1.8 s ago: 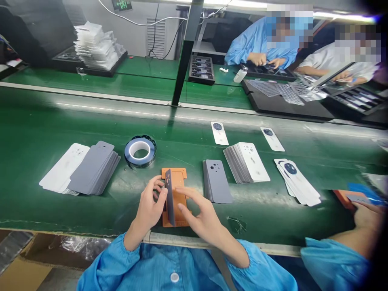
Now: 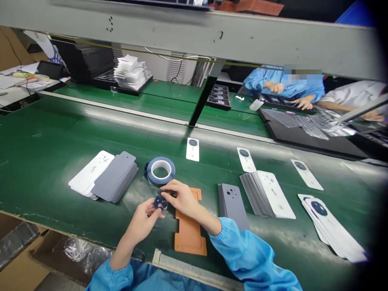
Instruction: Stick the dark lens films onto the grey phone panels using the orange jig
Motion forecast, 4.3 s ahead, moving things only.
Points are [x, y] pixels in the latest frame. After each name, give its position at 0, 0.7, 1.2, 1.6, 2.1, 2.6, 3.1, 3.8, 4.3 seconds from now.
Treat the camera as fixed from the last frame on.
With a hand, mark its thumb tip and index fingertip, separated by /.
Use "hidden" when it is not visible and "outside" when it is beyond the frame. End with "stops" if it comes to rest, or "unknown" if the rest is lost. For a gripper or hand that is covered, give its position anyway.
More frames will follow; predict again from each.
round dark lens film: [161, 202] [170, 206] [190, 201] [192, 208] [189, 200] stops
left hand: [163, 207]/[164, 204] [165, 196]/[169, 200] [164, 199]/[159, 191] [182, 202]/[180, 202] [182, 198]/[178, 200] stops
right hand: [162, 193]/[160, 192] [177, 204]/[172, 209] [194, 204]/[197, 193] [196, 206]/[197, 203] [192, 200]/[199, 197] [193, 199]/[200, 197] [193, 198]/[202, 198] [197, 198]/[204, 201] [214, 194]/[218, 195]

